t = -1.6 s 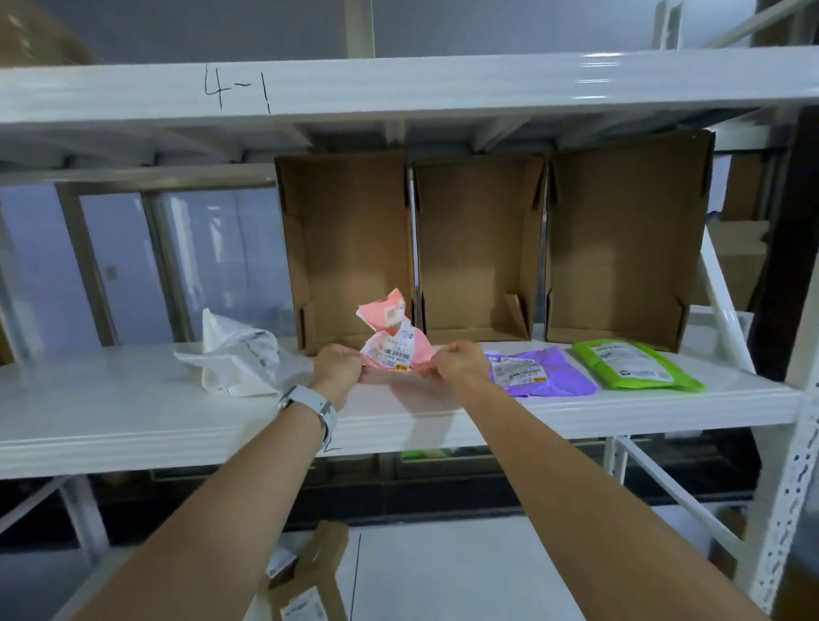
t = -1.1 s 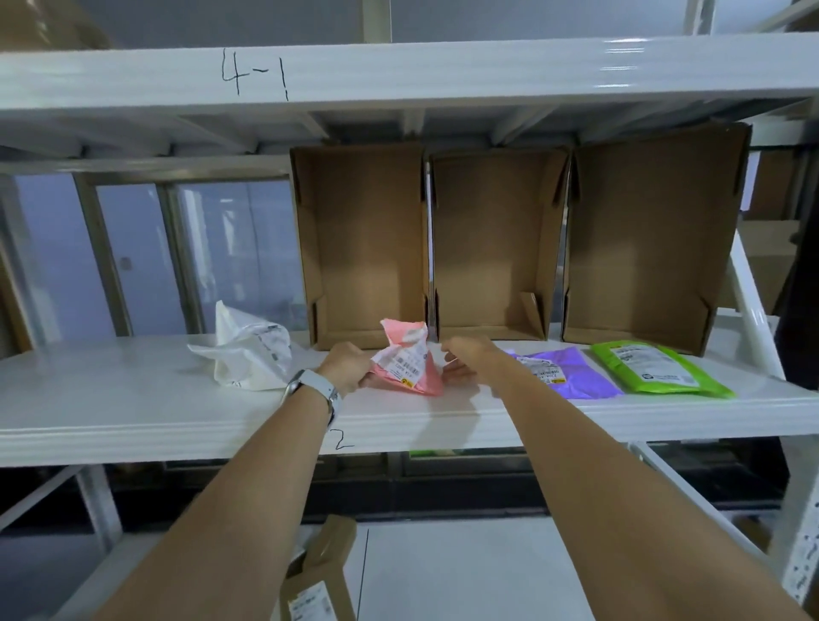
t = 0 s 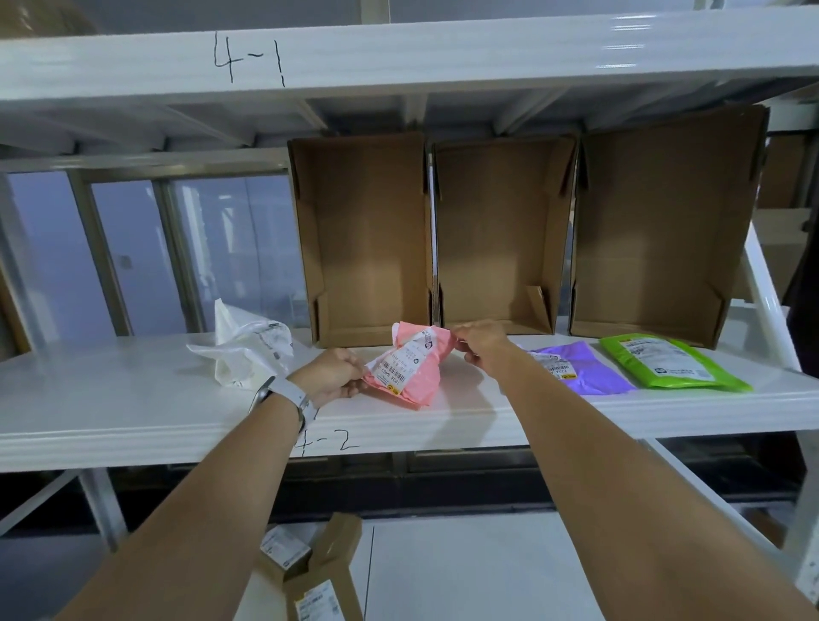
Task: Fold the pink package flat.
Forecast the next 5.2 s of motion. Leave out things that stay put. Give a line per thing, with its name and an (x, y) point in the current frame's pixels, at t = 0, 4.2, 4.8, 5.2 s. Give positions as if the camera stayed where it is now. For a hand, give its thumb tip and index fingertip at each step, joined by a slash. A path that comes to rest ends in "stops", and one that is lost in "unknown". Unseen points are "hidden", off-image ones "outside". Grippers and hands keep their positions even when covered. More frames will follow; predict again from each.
pink mailer package: (408, 365) (420, 383) stops
left hand: (363, 373)/(365, 372) (417, 381)/(416, 375) (420, 371)/(408, 364) (421, 362)/(402, 368)
right hand: (453, 340)/(451, 338) (409, 345)/(424, 369) (426, 351)/(430, 362) (426, 348)/(442, 364)

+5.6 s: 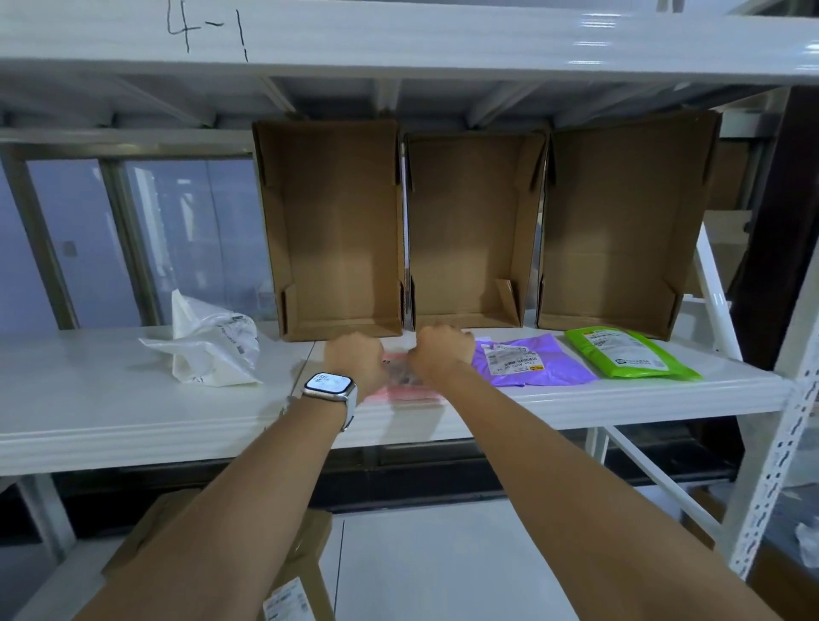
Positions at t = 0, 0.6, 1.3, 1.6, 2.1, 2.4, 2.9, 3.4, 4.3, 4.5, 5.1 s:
pink mailer package: (399, 379) (398, 386) (394, 389) (396, 390) (402, 386) (397, 385) (399, 372) (403, 363) (395, 360) stops
left hand: (381, 359)/(367, 369) (379, 360)/(385, 368) (391, 371)/(382, 355) (392, 369)/(383, 353) (395, 363)/(401, 347) (405, 370)/(399, 345) (407, 369)/(386, 340) (404, 361)/(396, 346) (390, 363)/(374, 340) (390, 366)/(375, 345) (386, 374)/(371, 354)
right hand: (424, 347)/(428, 344) (405, 355)/(413, 356) (396, 365)/(409, 350) (395, 363)/(409, 349) (410, 347)/(417, 357) (401, 347)/(411, 352) (383, 360)/(410, 347) (387, 343)/(406, 345) (397, 361)/(407, 346) (397, 365)/(409, 350) (393, 370)/(409, 351)

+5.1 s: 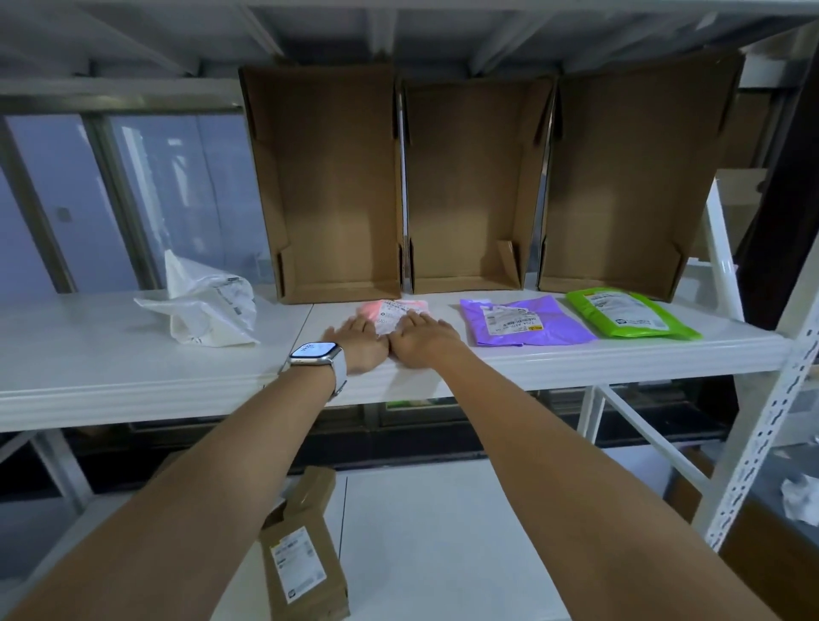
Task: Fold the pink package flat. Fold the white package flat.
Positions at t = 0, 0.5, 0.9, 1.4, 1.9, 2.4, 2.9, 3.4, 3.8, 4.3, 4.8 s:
pink mailer package: (392, 323) (354, 323) stops
white mailer package: (209, 303) (209, 303) (214, 305) (254, 302) (293, 310) (295, 304) (301, 312) (311, 314) (292, 303) (284, 309) (288, 328)
left hand: (384, 335)/(369, 316) (268, 295)/(257, 279) (166, 328)/(166, 299) (197, 300)/(207, 300) (237, 331)/(224, 321) (231, 321)/(236, 312) (249, 339)/(254, 328) (246, 333)/(246, 331) (205, 330)/(205, 328) (206, 344)/(196, 345) (251, 274)/(254, 285)
right hand: (391, 331)/(407, 313) (333, 303)/(350, 293) (243, 330)/(262, 320) (303, 330)/(298, 323) (363, 298)/(351, 301) (329, 275)/(325, 281) (330, 272)/(330, 279) (350, 279)/(350, 281) (355, 275)/(357, 275) (332, 264)/(342, 271) (299, 273)/(315, 276)

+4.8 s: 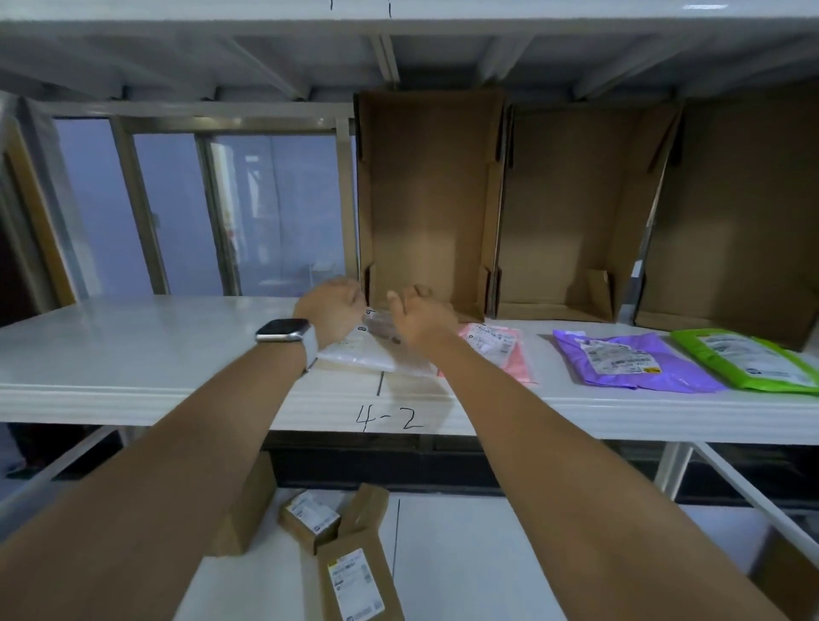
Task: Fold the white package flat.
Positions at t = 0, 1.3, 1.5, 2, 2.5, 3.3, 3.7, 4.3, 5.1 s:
white mailer package: (374, 346) (376, 343) (376, 344) (376, 344) (377, 344) (366, 350) (358, 364) (358, 363) (357, 354)
left hand: (351, 291)/(351, 302) (376, 336)/(371, 317) (377, 337)/(373, 320) (378, 342)/(373, 321) (380, 344)/(374, 325) (363, 350)/(366, 332) (358, 339)/(358, 335) (359, 341)/(355, 345) (350, 362)/(345, 353)
right hand: (395, 293)/(406, 295) (372, 328)/(390, 317) (372, 329)/(391, 319) (373, 330)/(390, 324) (372, 331)/(391, 329) (361, 340)/(391, 332) (360, 316)/(374, 311) (350, 327)/(380, 329) (335, 325)/(355, 333)

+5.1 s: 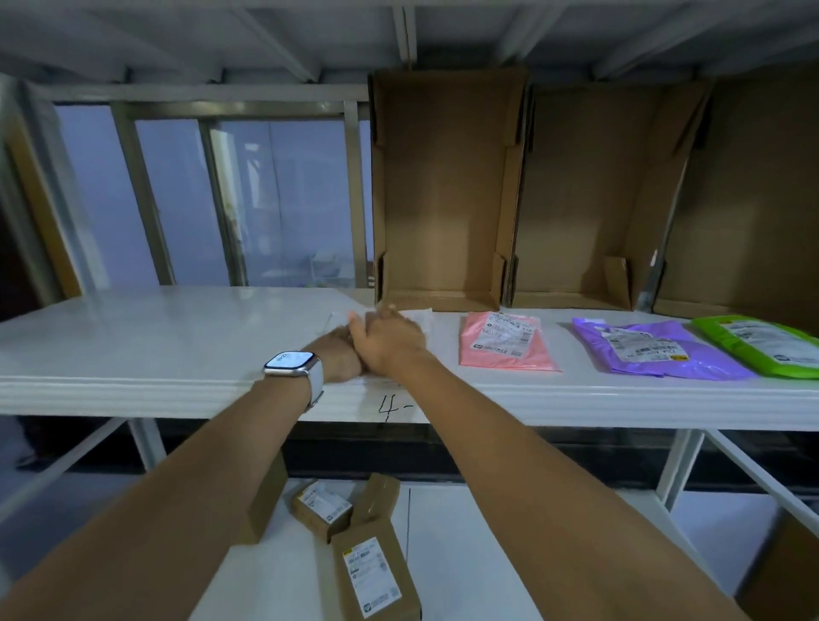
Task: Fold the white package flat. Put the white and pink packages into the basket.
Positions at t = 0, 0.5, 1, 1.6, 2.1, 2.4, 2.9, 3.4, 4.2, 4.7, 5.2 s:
left hand: (368, 351)/(362, 343) (354, 344)/(349, 328) (363, 323)/(360, 328) (376, 336)/(356, 335) (364, 348)/(360, 336) (382, 352)/(389, 344) (369, 357)/(363, 347) (362, 346)/(362, 339) (360, 343)/(320, 337) (346, 355)/(302, 341) (352, 348)/(323, 333)
right hand: (354, 314)/(372, 322) (357, 341)/(376, 332) (378, 309)/(390, 319) (377, 324)/(412, 319) (363, 335)/(385, 334) (363, 334)/(386, 333) (369, 336)/(393, 338) (379, 333)/(390, 329) (511, 335)/(537, 326) (532, 346)/(538, 335) (522, 335)/(534, 325)

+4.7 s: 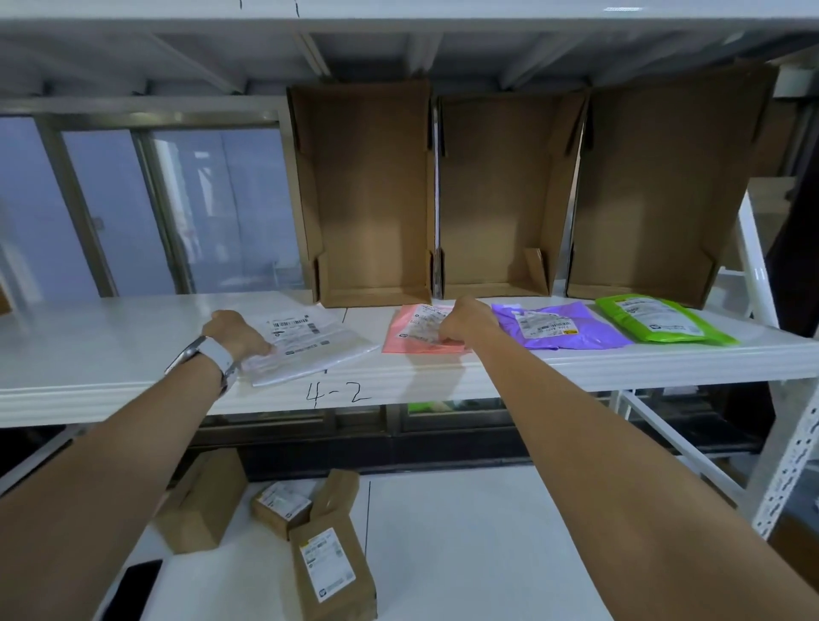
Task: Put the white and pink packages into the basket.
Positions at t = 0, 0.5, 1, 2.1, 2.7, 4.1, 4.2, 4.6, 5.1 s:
pink mailer package: (424, 329) (423, 319) (410, 280) (412, 320) (416, 335) (520, 590) (527, 609) outside outside
white mailer package: (305, 344) (309, 340) (371, 328) (414, 329) (416, 339) (520, 583) (528, 605) outside outside
left hand: (278, 351)/(236, 340) (284, 344)/(257, 332) (331, 325)/(333, 315) (397, 333)/(390, 308) (390, 349)/(379, 321) (499, 591)/(499, 580) (506, 608)/(507, 598) outside outside
right hand: (450, 331)/(455, 321) (441, 322)/(452, 312) (431, 286)/(430, 274) (433, 319)/(442, 313) (440, 336)/(454, 321) (546, 594)/(554, 584) (551, 610)/(560, 603) outside outside

